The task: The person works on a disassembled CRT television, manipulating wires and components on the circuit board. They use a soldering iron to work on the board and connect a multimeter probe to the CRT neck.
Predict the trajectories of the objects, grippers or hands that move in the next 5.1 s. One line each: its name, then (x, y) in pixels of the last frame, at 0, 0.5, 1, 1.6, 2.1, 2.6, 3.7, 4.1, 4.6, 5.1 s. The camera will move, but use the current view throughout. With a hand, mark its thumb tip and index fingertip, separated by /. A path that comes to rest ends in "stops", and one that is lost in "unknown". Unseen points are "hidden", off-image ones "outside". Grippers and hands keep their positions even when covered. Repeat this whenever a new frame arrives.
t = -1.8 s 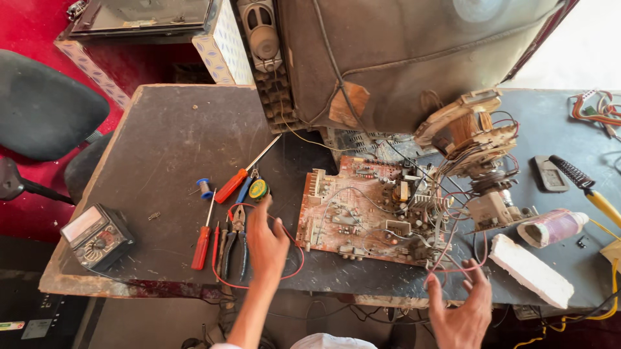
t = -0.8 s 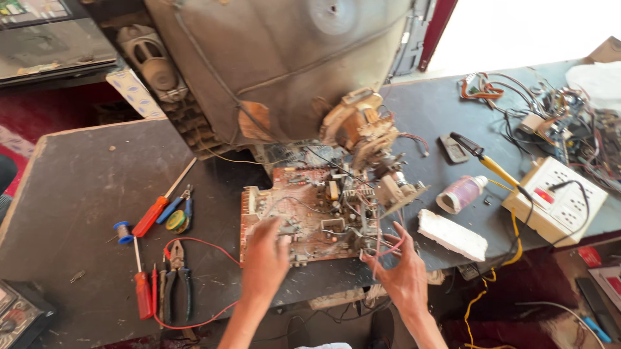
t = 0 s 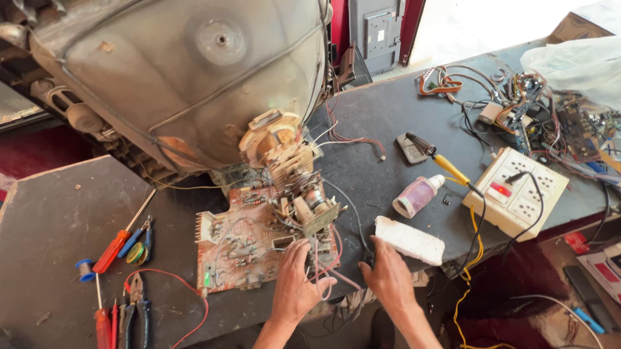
rubber anode cap with red lead: hidden hidden hidden hidden hidden hidden hidden (377, 248) (400, 213) (380, 235)
black power cord with taped joint: (368, 256) (399, 214) (395, 210) (399, 184) (388, 187) (394, 201) (400, 194) stops
thin yellowish wire with connector: (194, 187) (194, 187) (194, 187) (194, 187) (194, 191) (195, 184) (208, 198) (205, 189) stops
left hand: (334, 281)/(309, 241) (337, 267)/(321, 247) (353, 245)/(337, 231) (316, 249)/(310, 239) (304, 210)/(302, 207) (254, 201)/(252, 199) (235, 233)/(218, 220) (338, 266)/(329, 248) (315, 274)/(299, 256) (321, 230)/(325, 235)
right hand: (363, 261)/(374, 236) (385, 222)/(393, 204) (385, 222)/(391, 203) (397, 194)/(402, 176) (389, 197)/(389, 180) (393, 209)/(394, 193) (392, 186)/(401, 162) (382, 258)/(376, 243) (393, 217)/(387, 205) (372, 243)/(365, 233)

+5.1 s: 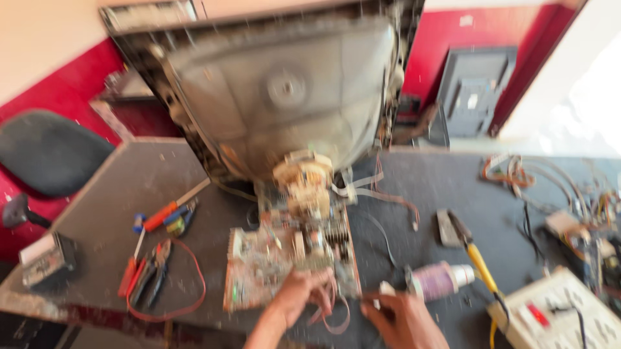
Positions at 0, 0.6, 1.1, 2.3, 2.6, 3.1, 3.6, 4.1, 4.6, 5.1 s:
rubber anode cap with red lead: (376, 304) (458, 243) (380, 72) (344, 99) (302, 129) (297, 138) (325, 137) (320, 144) (316, 167) (300, 135)
left hand: (324, 273)/(327, 280) (292, 259)/(291, 257) (284, 255)/(286, 253) (321, 135)/(333, 121) (293, 137)/(279, 100) (280, 140)/(273, 127) (293, 140)/(293, 114) (302, 150)/(297, 125) (305, 173)/(308, 149) (295, 141)/(281, 122)
right hand: (365, 308)/(363, 295) (474, 270)/(446, 242) (365, 145)/(351, 120) (330, 118)/(335, 61) (320, 127)/(314, 115) (312, 136)/(320, 134) (338, 138)/(351, 136) (317, 153)/(326, 127) (311, 185)/(324, 159) (308, 145)/(312, 117)

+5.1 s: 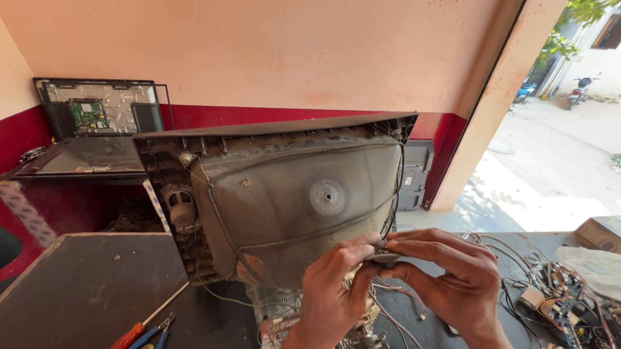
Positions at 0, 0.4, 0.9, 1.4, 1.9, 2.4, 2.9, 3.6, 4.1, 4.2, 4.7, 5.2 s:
rubber anode cap with red lead: (384, 258) (383, 250) hidden hidden hidden (365, 256) (365, 235) (366, 204) (346, 196) stops
left hand: (378, 264)/(368, 247) (371, 266)/(368, 246) (372, 280)/(374, 268) (357, 293)/(361, 285) (353, 293)/(360, 278) (355, 263)/(348, 242) (347, 247)/(347, 234) (322, 236)/(321, 224) (174, 134)/(179, 127) (178, 124)/(186, 115) (192, 119)/(203, 124) (210, 121)/(214, 132)
right hand: (388, 267)/(395, 240) (375, 264)/(400, 229) (407, 272)/(407, 253) (399, 290)/(396, 279) (388, 279)/(378, 253) (359, 263)/(373, 237) (359, 252)/(378, 227) (362, 209)/(368, 193) (343, 203)/(339, 184) (341, 203)/(337, 184) (341, 201)/(336, 184) (342, 197)/(343, 183)

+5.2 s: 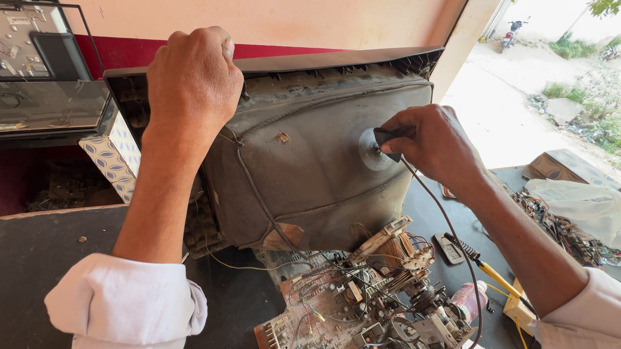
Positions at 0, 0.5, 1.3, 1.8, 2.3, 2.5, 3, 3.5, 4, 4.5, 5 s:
brown TV circuit board: (332, 312) (332, 312) (332, 312) (332, 312) (332, 312) (332, 312) (332, 312) (333, 329) (329, 331) (334, 332) (341, 339)
rubber anode cap with red lead: (388, 142) (383, 140) (379, 143) (377, 149) stops
white foam block: hidden hidden hidden outside outside outside outside (458, 344) outside outside hidden
left hand: (217, 48)/(221, 65) (224, 41)/(219, 70) (223, 40)/(218, 72) (217, 27)/(212, 62) (251, 126)/(234, 95) (293, 319)/(284, 284) outside/(361, 328) (351, 325)/(350, 321) (350, 327)/(347, 328) (354, 325)/(354, 324) (358, 337)/(360, 343)
right hand: (385, 146)/(384, 130) (381, 147)/(386, 133) (383, 149)/(386, 136) (391, 143)/(390, 123) (393, 156)/(385, 134) (486, 206)/(486, 196) outside/(469, 330) outside/(472, 335) outside outside outside

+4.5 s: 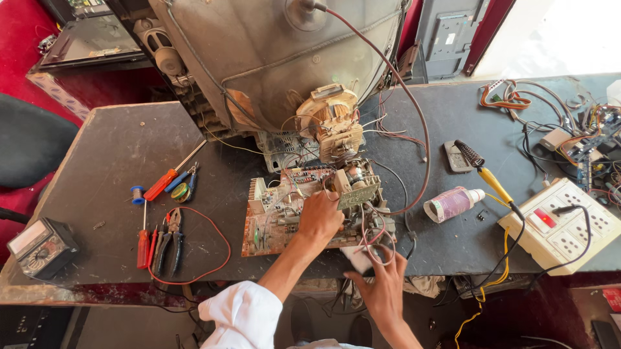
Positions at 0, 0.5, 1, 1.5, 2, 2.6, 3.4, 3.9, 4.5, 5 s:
brown TV circuit board: (312, 211) (319, 219) (323, 218) (318, 218) (332, 225) (335, 228) (334, 226) (322, 199) (321, 199) (320, 191)
white foam block: (359, 259) hidden hidden hidden hidden hidden hidden (367, 236) stops
thin white wire loop: hidden (275, 189) (275, 189) (275, 189) (275, 189) (278, 193) (245, 179) stops
left hand: (331, 209)/(332, 209) (335, 221)/(337, 226) (270, 228)/(269, 215) (253, 235)/(258, 228) (255, 250)/(267, 243) (283, 186)/(283, 180) (278, 241)/(261, 203) (273, 202)/(261, 173) (276, 202)/(266, 174) (275, 198)/(263, 170)
right hand: (350, 275)/(367, 250) (399, 270)/(410, 258) (388, 212)/(400, 203) (380, 205)/(388, 207) (399, 205)/(402, 203) (403, 207)/(406, 204) (410, 207)/(413, 208) (385, 178)/(392, 179) (384, 179)/(388, 179) (381, 174)/(383, 172)

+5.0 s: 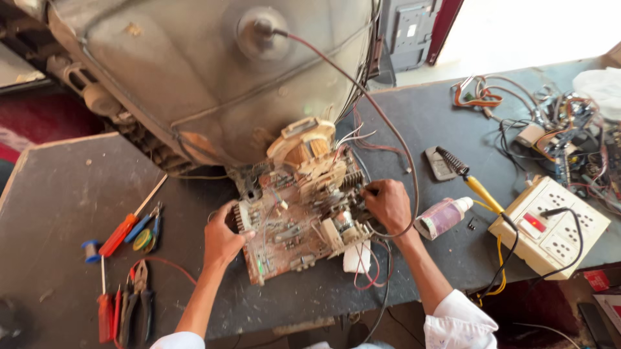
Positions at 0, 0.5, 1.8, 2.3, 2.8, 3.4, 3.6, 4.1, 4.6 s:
left hand: (254, 232)/(236, 201) (306, 271)/(310, 249) (306, 258)/(315, 238) (305, 254)/(313, 235) (304, 260)/(313, 237) (305, 250)/(308, 233) (304, 244)/(309, 228) (305, 254)/(309, 237) (299, 259)/(302, 245)
right hand: (365, 191)/(366, 188) (398, 207)/(401, 200) (313, 278)/(328, 244) (307, 279)/(321, 245) (370, 249)/(400, 229) (341, 274)/(352, 252) (314, 266)/(330, 235) (302, 274)/(306, 249) (344, 296)/(342, 283)

